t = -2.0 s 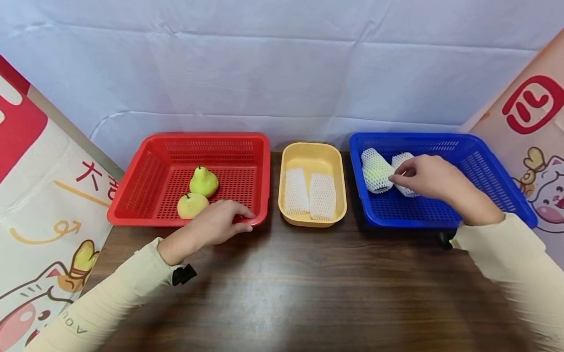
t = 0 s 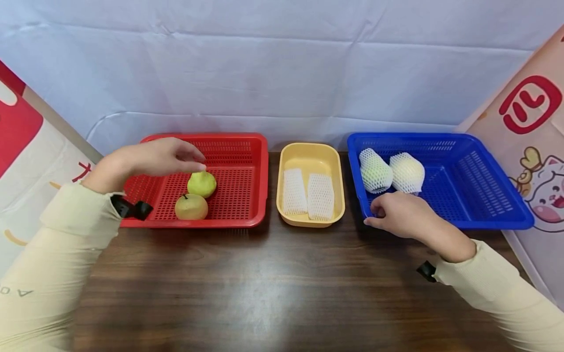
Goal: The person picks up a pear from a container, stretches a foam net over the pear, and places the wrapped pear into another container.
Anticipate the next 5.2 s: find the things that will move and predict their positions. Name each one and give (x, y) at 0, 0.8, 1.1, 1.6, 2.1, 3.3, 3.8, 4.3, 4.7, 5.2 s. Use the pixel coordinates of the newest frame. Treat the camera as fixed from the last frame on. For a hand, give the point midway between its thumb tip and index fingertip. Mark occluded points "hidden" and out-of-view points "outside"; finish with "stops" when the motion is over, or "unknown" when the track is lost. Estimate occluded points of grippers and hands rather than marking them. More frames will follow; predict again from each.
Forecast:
green pear: (202, 183) (202, 183) (202, 183) (202, 183) (202, 182) (201, 181) (197, 174) (191, 163) (175, 161) (175, 178)
left hand: (213, 165) (198, 152) (207, 162) (208, 174) (207, 178) (210, 181) (210, 174) (202, 166) (185, 164) (185, 179)

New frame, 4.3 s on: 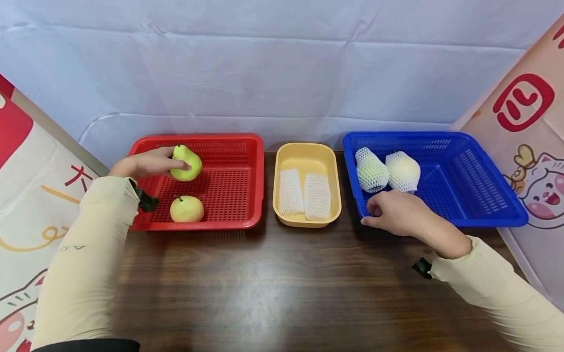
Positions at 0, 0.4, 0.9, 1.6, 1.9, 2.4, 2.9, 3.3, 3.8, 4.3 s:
green pear: (186, 164) (169, 162) (169, 180) (210, 229) (238, 230) (278, 245) (296, 256) (299, 262) (304, 263) (307, 262)
left hand: (197, 167) (180, 165) (180, 181) (224, 227) (253, 227) (293, 244) (310, 253) (313, 258) (317, 260) (320, 258)

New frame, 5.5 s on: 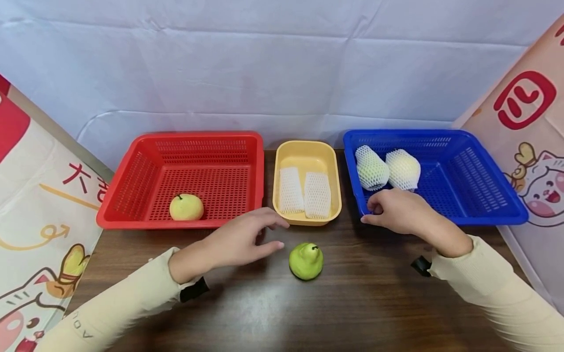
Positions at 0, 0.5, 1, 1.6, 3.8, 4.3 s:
white foam net sleeve: (317, 195) (317, 195) (317, 195) (317, 195) (314, 207) (314, 190)
left hand: (292, 235) (261, 215) (255, 224) stops
right hand: (371, 220) (371, 217) (359, 199) (332, 182) (321, 199) (325, 194)

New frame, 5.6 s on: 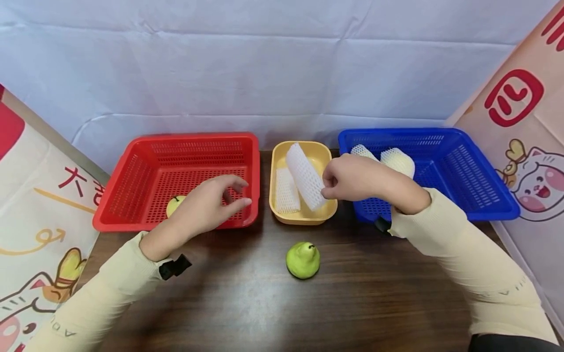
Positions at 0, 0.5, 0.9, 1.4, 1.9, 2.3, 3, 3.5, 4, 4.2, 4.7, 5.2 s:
white foam net sleeve: (306, 177) (293, 192) (288, 195) (282, 193) (285, 192) (280, 202) (291, 222) (295, 228) (298, 235) (301, 236) (306, 239) (309, 239)
left hand: (255, 197) (265, 172) (271, 176) (268, 182) (268, 180) (269, 189) (277, 231) (279, 239) (288, 245) (293, 244) (305, 241) (309, 239)
right hand: (336, 194) (332, 211) (329, 211) (324, 215) (322, 214) (327, 215) (330, 228) (329, 236) (329, 243) (330, 245) (330, 248) (326, 250)

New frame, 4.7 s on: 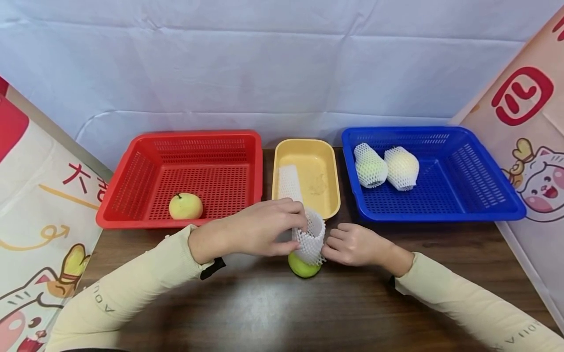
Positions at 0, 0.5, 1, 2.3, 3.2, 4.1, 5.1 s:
white foam net sleeve: (308, 238) (312, 239) (313, 235) (319, 240) (318, 245) (307, 246) (304, 246)
left hand: (307, 240) (311, 238) (314, 231) (313, 250) (310, 253) (307, 256) (305, 258)
right hand: (332, 247) (329, 250) (329, 249) (328, 252) (326, 255) (319, 254) (316, 250)

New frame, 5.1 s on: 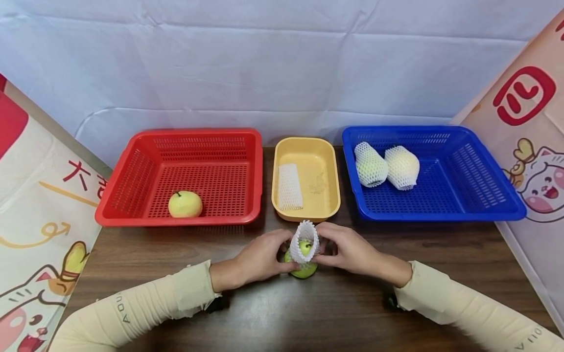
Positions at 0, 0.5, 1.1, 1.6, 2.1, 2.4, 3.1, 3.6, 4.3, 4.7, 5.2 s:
white foam net sleeve: (304, 245) (302, 250) (302, 257) (302, 254) (302, 253) (302, 255) stops
right hand: (316, 249) (317, 251) (320, 250) (315, 252) (316, 254) stops

